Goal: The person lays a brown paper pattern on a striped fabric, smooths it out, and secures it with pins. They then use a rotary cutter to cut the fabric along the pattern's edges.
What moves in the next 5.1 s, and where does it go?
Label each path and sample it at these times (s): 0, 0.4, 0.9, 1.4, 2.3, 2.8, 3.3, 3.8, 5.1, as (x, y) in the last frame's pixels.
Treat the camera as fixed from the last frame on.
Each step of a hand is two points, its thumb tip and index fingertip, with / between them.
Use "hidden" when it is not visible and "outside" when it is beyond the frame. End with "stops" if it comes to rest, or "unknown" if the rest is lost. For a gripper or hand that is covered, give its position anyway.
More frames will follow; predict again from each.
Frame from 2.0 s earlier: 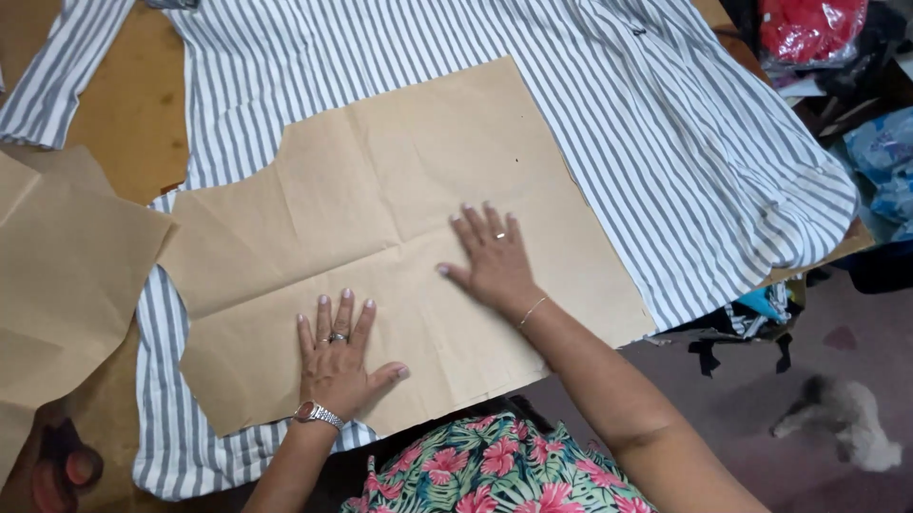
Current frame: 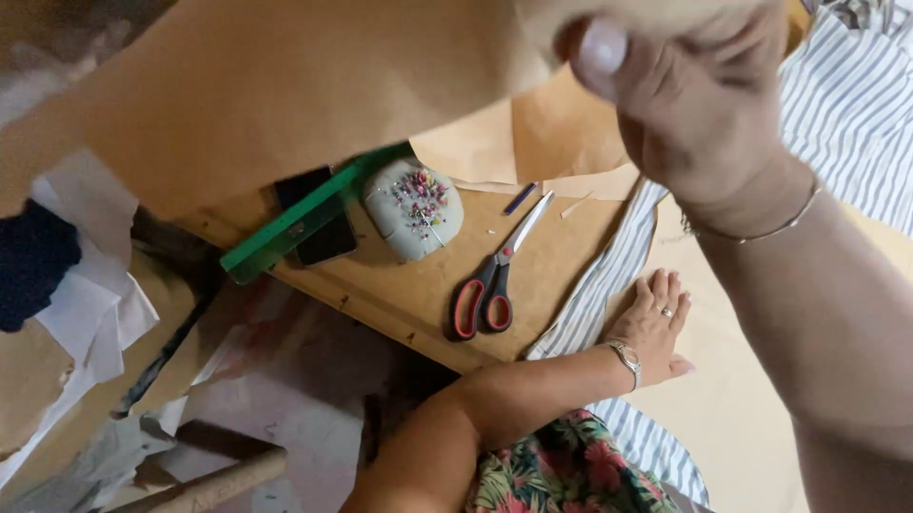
creased brown paper pattern sheet: hidden (425, 90) (486, 58) stops
sewing pin: hidden hidden hidden hidden (726, 207) (713, 197) (705, 196) (698, 198) hidden
left hand: (690, 363)/(686, 293) (693, 364)/(680, 294) (697, 362)/(673, 319) (677, 325)/(693, 296) (694, 367)/(688, 293) (668, 190)/(669, 167) (686, 191)/(674, 165) (671, 184)/(665, 168) (656, 303)/(657, 248)

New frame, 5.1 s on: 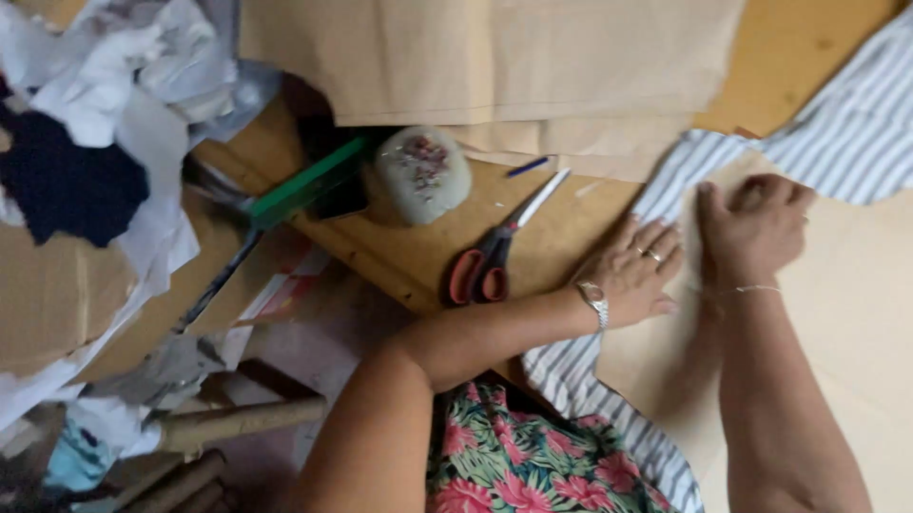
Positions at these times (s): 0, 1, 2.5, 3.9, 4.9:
left hand: (675, 308)/(684, 248) (664, 303)/(672, 247) (685, 252)/(669, 232) (600, 294)/(583, 267) (580, 301)/(567, 272)
right hand: (703, 188)/(755, 186) (442, 193)/(438, 193) (702, 263)/(705, 267) (626, 297)/(669, 270) (425, 181)/(427, 171)

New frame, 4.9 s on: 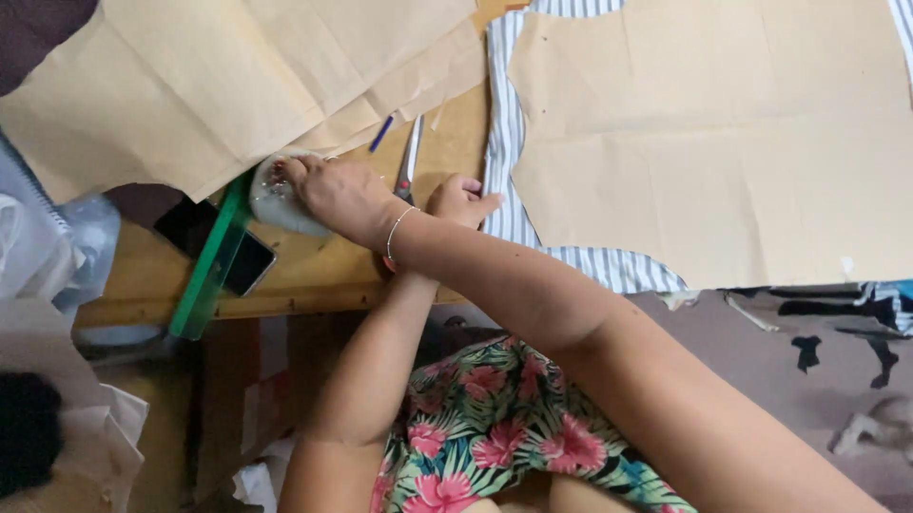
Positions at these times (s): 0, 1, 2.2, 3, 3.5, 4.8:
sewing pin: hidden (572, 217) (571, 219) (555, 225) stops
left hand: (501, 202)/(477, 190) (548, 222)/(514, 211) (542, 223)/(525, 215) (515, 225)/(500, 203) (445, 312)/(441, 293) (629, 207)/(606, 159)
right hand: (307, 186)/(303, 176) (571, 218)/(572, 218) (578, 221)/(577, 221) (568, 227)/(567, 212) (355, 213)/(350, 198) (724, 180)/(726, 174)

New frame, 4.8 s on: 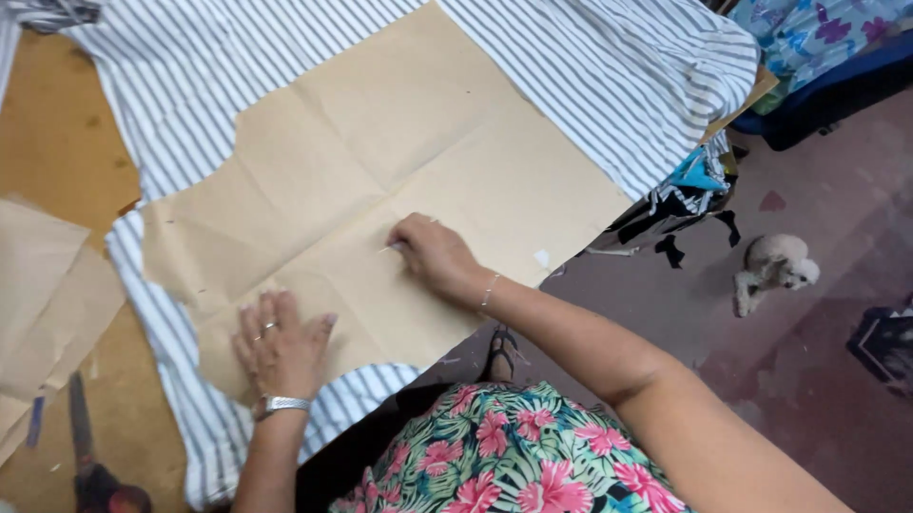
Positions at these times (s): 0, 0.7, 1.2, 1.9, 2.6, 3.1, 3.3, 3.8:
sewing pin: (389, 247) (620, 167) (590, 157) (581, 163) hidden hidden hidden hidden
left hand: (334, 319)/(284, 291) (426, 260)/(405, 232) (570, 204)/(564, 174) (576, 205)/(567, 167) (486, 291)/(473, 268) outside/(177, 512) outside outside
right hand: (396, 247)/(394, 240) (628, 169)/(620, 165) (595, 161)/(595, 161) (589, 167)/(587, 163) (535, 194)/(537, 197) (373, 342)/(367, 334) (252, 444)/(244, 434) outside

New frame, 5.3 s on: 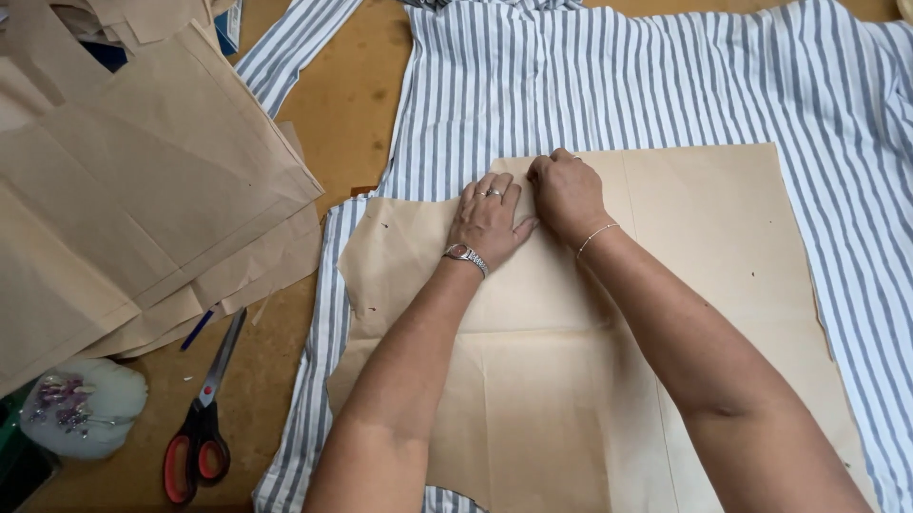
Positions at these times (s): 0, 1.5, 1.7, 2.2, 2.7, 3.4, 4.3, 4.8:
brown paper bodice pattern: (599, 331) (599, 331) (599, 331) (599, 331) (569, 334) (585, 334) stops
gray and white striped fabric: (642, 93) (642, 93) (642, 93) (642, 93) (746, 115) outside outside outside
left hand: (533, 221)/(518, 191) (423, 467)/(417, 397) (371, 509)/(360, 439) (439, 243)/(412, 192) (441, 193)/(405, 150) (423, 510)/(389, 427) outside/(347, 478) outside/(379, 506)
right hand: (539, 178)/(539, 178) (550, 357)/(550, 341) (580, 385)/(573, 372) (822, 276)/(841, 262) (794, 172)/(822, 148) (892, 465)/outside outside/(623, 481) outside/(505, 474)

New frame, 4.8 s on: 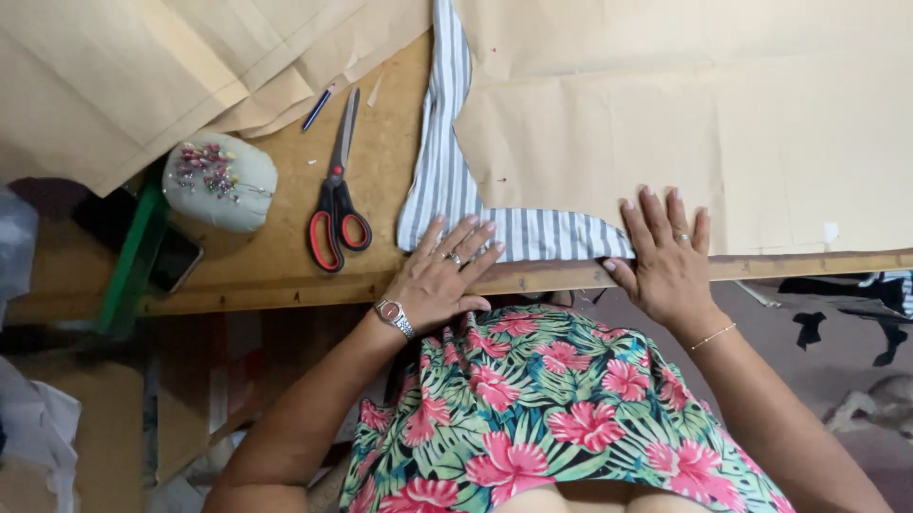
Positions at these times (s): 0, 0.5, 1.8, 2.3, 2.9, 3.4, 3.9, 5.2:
gray and white striped fabric: (456, 185) (456, 185) outside outside stops
left hand: (492, 309)/(503, 244) (502, 302)/(501, 239) (641, 244)/(620, 211) (646, 240)/(626, 210) (683, 234)/(650, 198) (682, 230)/(664, 190) (717, 232)/(697, 197) outside
right hand: (602, 265)/(626, 203) (674, 271)/(712, 224) outside outside outside unknown

